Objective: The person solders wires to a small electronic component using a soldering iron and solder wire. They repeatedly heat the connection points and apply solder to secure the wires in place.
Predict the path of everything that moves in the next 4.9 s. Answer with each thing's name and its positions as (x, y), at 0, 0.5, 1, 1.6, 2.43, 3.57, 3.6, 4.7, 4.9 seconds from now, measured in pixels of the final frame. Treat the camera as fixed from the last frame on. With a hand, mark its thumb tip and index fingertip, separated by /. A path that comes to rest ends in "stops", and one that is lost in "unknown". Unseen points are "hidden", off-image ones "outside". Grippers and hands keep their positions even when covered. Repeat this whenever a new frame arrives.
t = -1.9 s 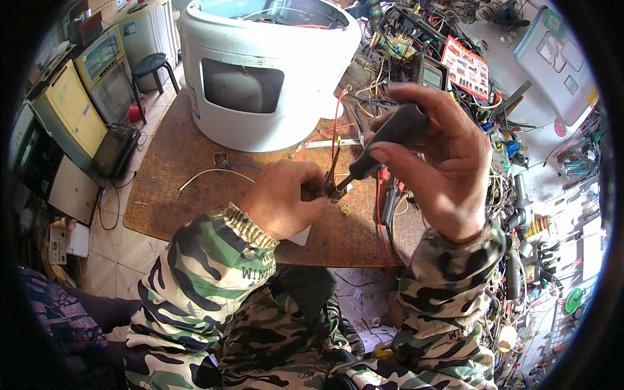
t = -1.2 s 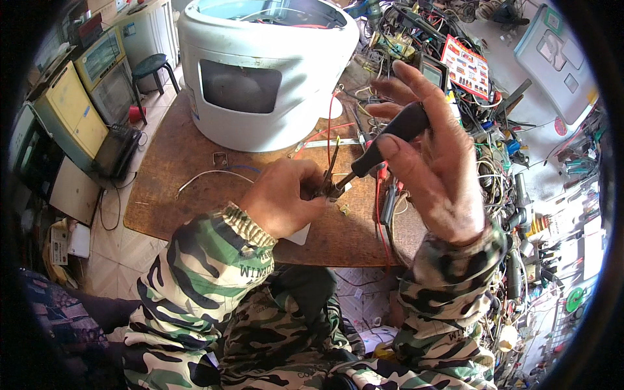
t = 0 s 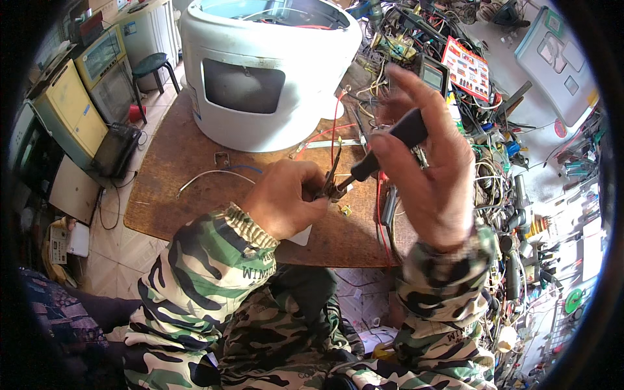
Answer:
black-handled screwdriver-like tool: (384, 150) (386, 150) (418, 133) (383, 147) (412, 140) (437, 199) (433, 199) (392, 144) (389, 141)
metal lever switch assembly with white panel and red wires: (328, 188) (324, 187) (324, 188) (325, 188) (327, 188) (313, 185) (315, 187) (319, 191) (322, 190)
right hand: (372, 141)/(394, 78) (374, 138)/(394, 84) (426, 100)/(443, 73) (374, 125)/(393, 97) (422, 120)/(439, 95) (464, 184)/(454, 176) (467, 187)/(459, 178) (398, 144)/(396, 101) (395, 140)/(394, 100)

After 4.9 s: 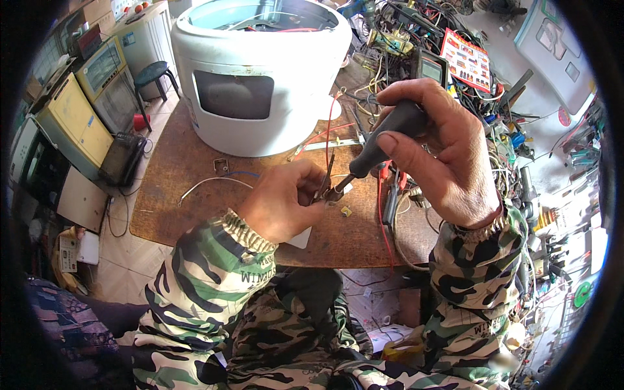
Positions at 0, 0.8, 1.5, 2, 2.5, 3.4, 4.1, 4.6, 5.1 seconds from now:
black-handled screwdriver-like tool: (380, 142) (373, 144) (367, 145) (368, 144) (367, 145) (372, 144) (440, 136) (390, 164) (395, 159)
metal lever switch assembly with white panel and red wires: (323, 192) (319, 193) (322, 193) (323, 193) (323, 193) (320, 192) (321, 194) (311, 195) (287, 170)
left hand: (322, 205)/(322, 187) (320, 205)/(318, 187) (318, 206)/(315, 189) (320, 206)/(318, 194) (319, 208)/(314, 197) (318, 205)/(312, 195) (324, 207)/(318, 190) (313, 208)/(311, 187) (292, 173)/(295, 167)
right hand: (385, 141)/(384, 101) (371, 138)/(368, 78) (362, 150)/(362, 85) (343, 139)/(361, 97) (349, 156)/(367, 116) (354, 150)/(378, 110) (459, 108)/(469, 112) (389, 173)/(400, 168) (361, 203)/(367, 190)

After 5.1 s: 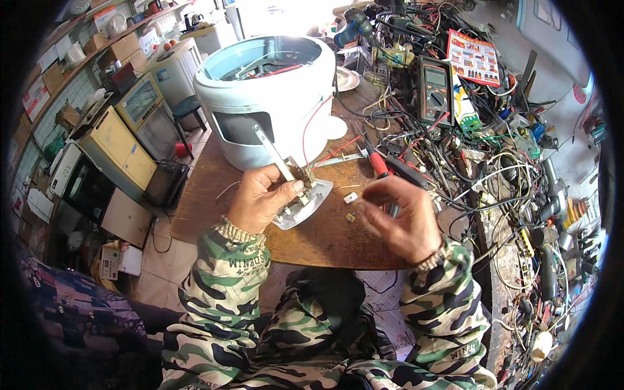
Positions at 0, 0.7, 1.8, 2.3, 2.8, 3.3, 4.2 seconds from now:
black-handled screwdriver-like tool: (400, 168) (400, 168) (400, 168) (400, 168) (400, 168) (405, 167) (390, 144)
metal lever switch assembly with white panel and red wires: (297, 182) (314, 189) (320, 192) (314, 192) (312, 191) (313, 192) (323, 197)
left hand: (301, 184)/(305, 179) (317, 198)/(318, 188) (320, 198)/(318, 192) (318, 198)/(318, 191) (314, 199)/(316, 189) (318, 198)/(319, 187) (323, 211)/(320, 194)
right hand: (362, 207)/(368, 196) (329, 205)/(331, 187) (331, 204)/(336, 192) (396, 171)/(399, 155) (430, 191)/(436, 190) (414, 186)/(423, 174) (421, 112)/(428, 105)

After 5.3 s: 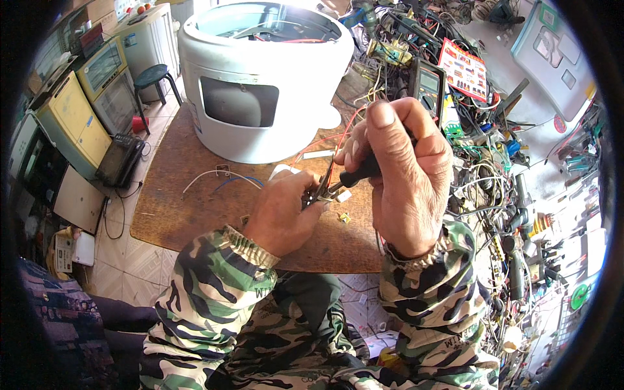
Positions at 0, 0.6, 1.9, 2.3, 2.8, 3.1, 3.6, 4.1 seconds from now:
black-handled screwdriver-like tool: (363, 172) (359, 173) (363, 160) (442, 153) (397, 173) stops
left hand: (320, 204)/(312, 194) (320, 205)/(312, 195) (322, 205)/(319, 194) (327, 204)/(325, 185) (316, 206)/(312, 188) stops
right hand: (373, 108)/(363, 128) (380, 95)/(371, 136) (365, 158)/(367, 139) (466, 135)/(463, 143) (339, 214)/(343, 191) (328, 211)/(331, 192) (326, 210)/(332, 196) (399, 180)/(405, 170)

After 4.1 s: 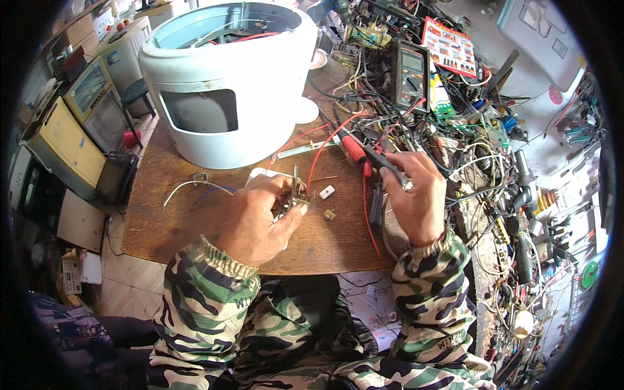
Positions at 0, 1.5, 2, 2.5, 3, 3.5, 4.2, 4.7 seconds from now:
black-handled screwdriver-like tool: (382, 163) (348, 152) (338, 151) (333, 152) (327, 148) (332, 151) (335, 147) (434, 152)
metal lever switch assembly with white panel and red wires: (293, 197) (305, 194) (305, 195) (303, 192) (303, 192) (298, 193) (297, 193) (288, 182)
left hand: (297, 206)/(295, 190) (307, 204)/(302, 191) (306, 205)/(302, 193) (305, 203)/(298, 192) (306, 203)/(296, 196) (302, 203)/(292, 194) (299, 201)/(290, 193) (292, 190)/(289, 175)
right hand: (387, 170)/(392, 158) (342, 149)/(350, 121) (328, 163)/(334, 120) (335, 165)/(328, 115) (321, 163)/(323, 112) (320, 153)/(340, 116) (317, 161)/(342, 113) (425, 155)/(426, 129)

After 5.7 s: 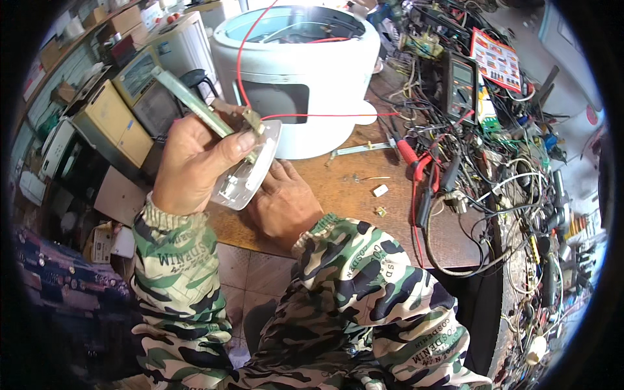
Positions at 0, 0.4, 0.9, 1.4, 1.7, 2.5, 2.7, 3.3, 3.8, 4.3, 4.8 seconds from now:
metal lever switch assembly with white panel and red wires: (240, 142) (283, 150) (329, 174) (340, 183) (341, 184) (327, 171) (326, 169) (330, 179) (325, 192) stops
left hand: (250, 132)/(252, 117) (299, 153)/(296, 136) (345, 180)/(344, 169) (345, 198)/(346, 176) (345, 200)/(347, 177) (337, 179)/(340, 162) (332, 172)/(334, 153) (328, 174)/(333, 161) (320, 183)/(327, 172) (327, 182)/(331, 176) (334, 184)/(340, 176)
right hand: (247, 202)/(246, 167) (353, 198)/(345, 182) (394, 174)/(388, 161) (358, 197)/(358, 179) (356, 197)/(358, 183) (359, 206)/(361, 168) (362, 211)/(367, 144) (361, 208)/(360, 193) (357, 220)/(356, 205) (352, 208)/(357, 184) (350, 199)/(356, 180)

